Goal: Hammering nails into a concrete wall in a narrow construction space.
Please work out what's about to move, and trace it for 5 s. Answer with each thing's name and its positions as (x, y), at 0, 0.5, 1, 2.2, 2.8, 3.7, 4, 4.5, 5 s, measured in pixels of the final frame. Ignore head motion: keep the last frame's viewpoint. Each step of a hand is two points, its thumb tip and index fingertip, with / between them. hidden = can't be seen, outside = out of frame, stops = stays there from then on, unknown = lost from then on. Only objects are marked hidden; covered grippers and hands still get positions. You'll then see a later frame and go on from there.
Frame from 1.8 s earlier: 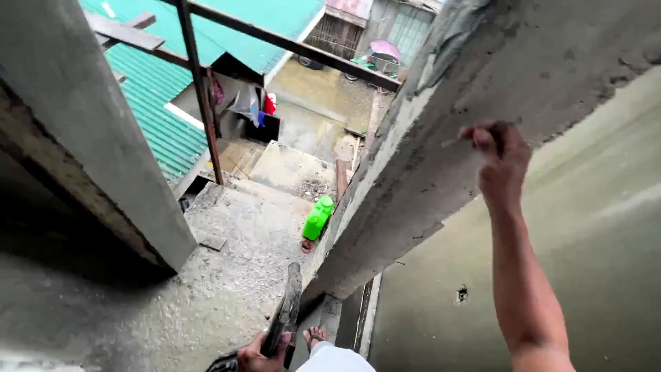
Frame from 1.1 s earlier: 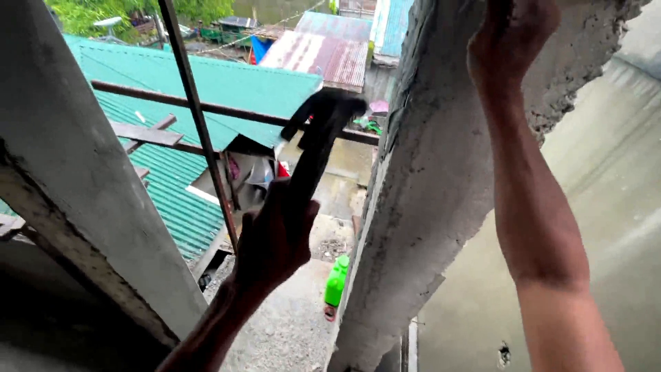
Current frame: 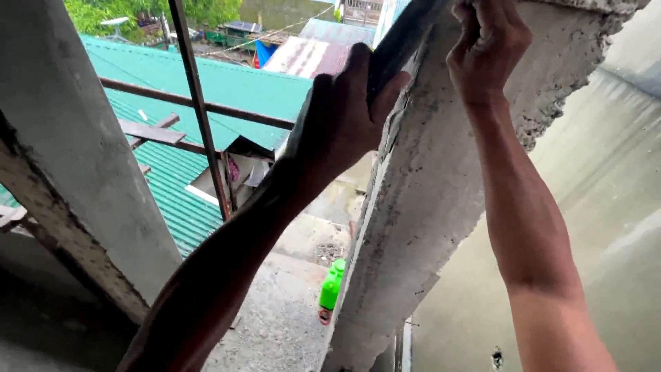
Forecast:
claw hammer: (398, 46) (386, 64) (182, 312) outside outside (356, 320) outside (353, 371) outside
steel nail: hidden hidden hidden (361, 292) (363, 271) stops
left hand: (406, 78)/(370, 71) (407, 80)/(372, 76) (259, 299)/(254, 323) outside (351, 336)/(344, 347) (350, 335)/(343, 342) (358, 327)/(354, 341) (358, 321)/(355, 337) (356, 327)/(347, 345)
right hand: outside/(457, 4) (476, 32)/(479, 55) unknown

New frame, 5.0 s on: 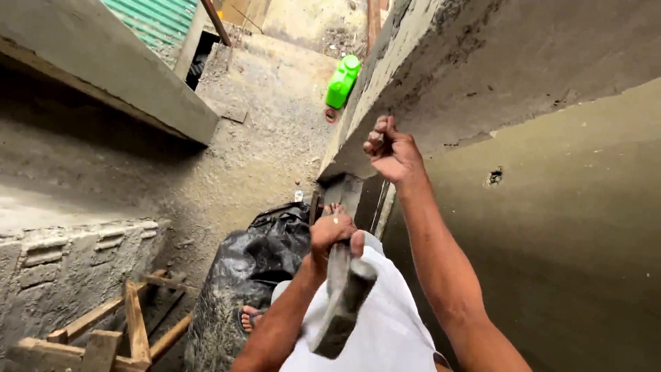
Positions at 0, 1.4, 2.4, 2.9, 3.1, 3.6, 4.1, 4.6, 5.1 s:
claw hammer: (342, 286) (337, 274) (321, 199) (332, 211) (339, 214) (364, 316) (363, 316) (368, 313) (365, 296)
steel nail: (386, 126) (385, 126) (368, 147) (377, 152) (380, 144) (411, 138) (413, 134) stops
left hand: (360, 226)/(345, 244) (368, 235)/(359, 248) (334, 215)/(330, 235) (335, 234)/(327, 252) (342, 236)/(333, 254) (380, 255)/(369, 264) (386, 248)/(375, 256) (390, 247)/(380, 253) (390, 243)/(380, 249)
right hand: (391, 118)/(384, 122) (390, 118)/(382, 120) (372, 135)/(366, 135) (377, 148)/(371, 148) (382, 141)/(375, 141) (417, 133)/(410, 132) stops

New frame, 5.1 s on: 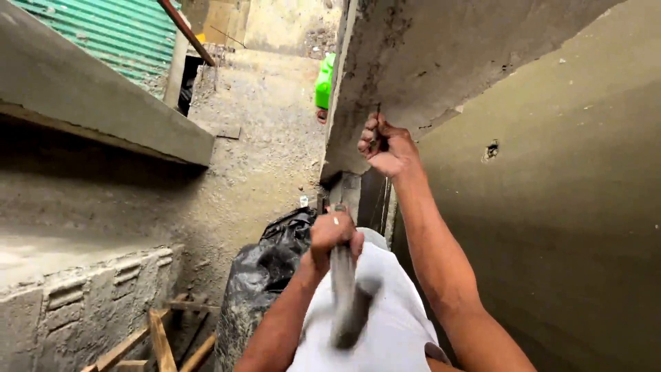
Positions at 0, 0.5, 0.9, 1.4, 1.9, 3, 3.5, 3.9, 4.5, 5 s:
claw hammer: (345, 289) (338, 300) (358, 299) (336, 289) (346, 284) (354, 202) (372, 245) (361, 303) (372, 195) (374, 191)
steel nail: (377, 118) (376, 119) (377, 114) (375, 114) (375, 115) (399, 134) (403, 130) (402, 124) (399, 119) (401, 119)
left hand: (363, 233)/(356, 240) (358, 229)/(355, 245) (372, 237)/(362, 248) (346, 228)/(343, 243) (358, 230)/(355, 241) (354, 221)/(343, 237) (372, 231)/(364, 233) (378, 234)/(368, 245) (361, 226)/(356, 215) (365, 224)/(363, 221)
right hand: (379, 114)/(374, 114) (379, 114)/(375, 114) (378, 111)/(374, 112) (378, 111)/(373, 113) (380, 110)/(375, 113) (403, 135)/(395, 138) (408, 124)/(401, 128) (407, 122)/(401, 125) (403, 119)/(398, 122) (404, 117)/(398, 120)

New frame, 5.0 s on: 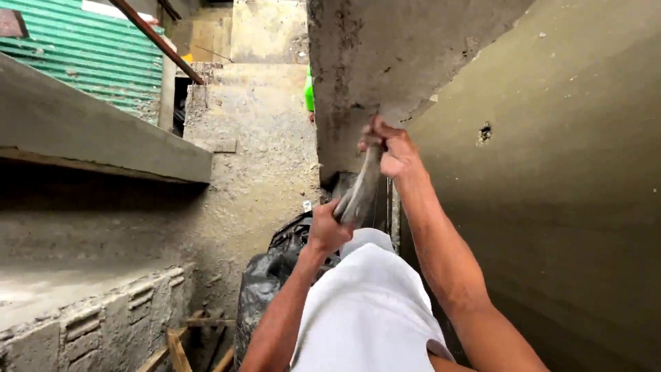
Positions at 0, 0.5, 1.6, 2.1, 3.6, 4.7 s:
claw hammer: (356, 194) (355, 219) (379, 240) (370, 209) (365, 192) (351, 212)
steel nail: (375, 120) (371, 137) (386, 128) (383, 124) (380, 121) (400, 124)
left hand: (352, 228)/(350, 225) (354, 233)/(352, 234) (361, 234)/(357, 232) (356, 227)/(352, 224) (363, 216)/(358, 223) (348, 235)/(341, 245)
right hand: (378, 118)/(373, 122) (375, 133)/(367, 137) (389, 122)/(384, 124) (385, 119)/(380, 121) (382, 117)/(376, 120) (398, 137)/(393, 129)

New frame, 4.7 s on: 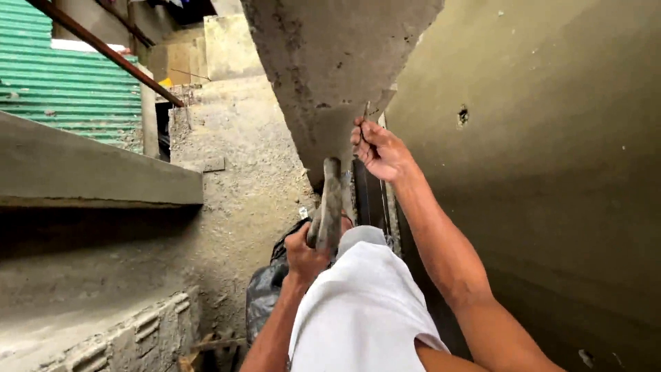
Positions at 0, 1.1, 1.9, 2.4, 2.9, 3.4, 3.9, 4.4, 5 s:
claw hammer: (326, 209) (359, 201) (347, 198) (328, 204) (348, 274) (331, 270) (303, 212) (271, 243) (262, 246)
steel nail: (365, 117) (364, 110) (363, 111) (354, 104) (362, 113) (362, 114) (365, 130) (338, 183) (318, 161)
left hand: (327, 232)/(321, 242) (353, 226)/(344, 230) (341, 214)/(334, 224) (342, 214)/(337, 229) (359, 222)/(348, 232) (351, 211)/(346, 227) (331, 206)/(327, 226) (297, 260)/(291, 292) (278, 267)/(274, 294)
right hand: (365, 129)/(359, 122) (361, 123)/(367, 120) (360, 122)/(363, 114) (362, 101)/(359, 92) (363, 113)/(360, 109) (365, 111)/(360, 111) (365, 134)/(361, 127) (338, 182)/(334, 180) (316, 154)/(312, 155)

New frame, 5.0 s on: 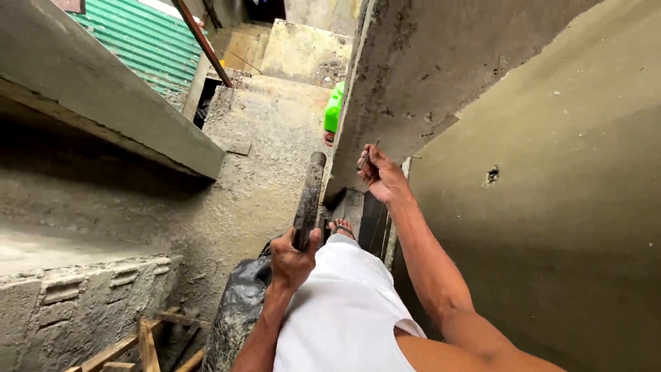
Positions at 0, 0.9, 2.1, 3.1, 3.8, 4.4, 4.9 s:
claw hammer: (308, 205) (367, 170) (350, 234) (333, 260) (360, 165) (327, 202) (349, 206)
steel nail: (370, 155) (395, 95) (393, 101) (389, 104) (392, 102) (384, 162) (389, 110)
left hand: (316, 228)/(304, 252) (363, 203)/(351, 207) (372, 195)/(359, 208) (365, 205)/(361, 219) (365, 194)/(357, 205) (328, 226)/(321, 237) (353, 216)/(339, 223)
right hand: (372, 148)/(367, 148) (397, 98)/(390, 96) (395, 101)/(388, 101) (393, 99)/(386, 101) (395, 97)/(390, 100) (383, 159)/(379, 159) (392, 109)/(386, 106)

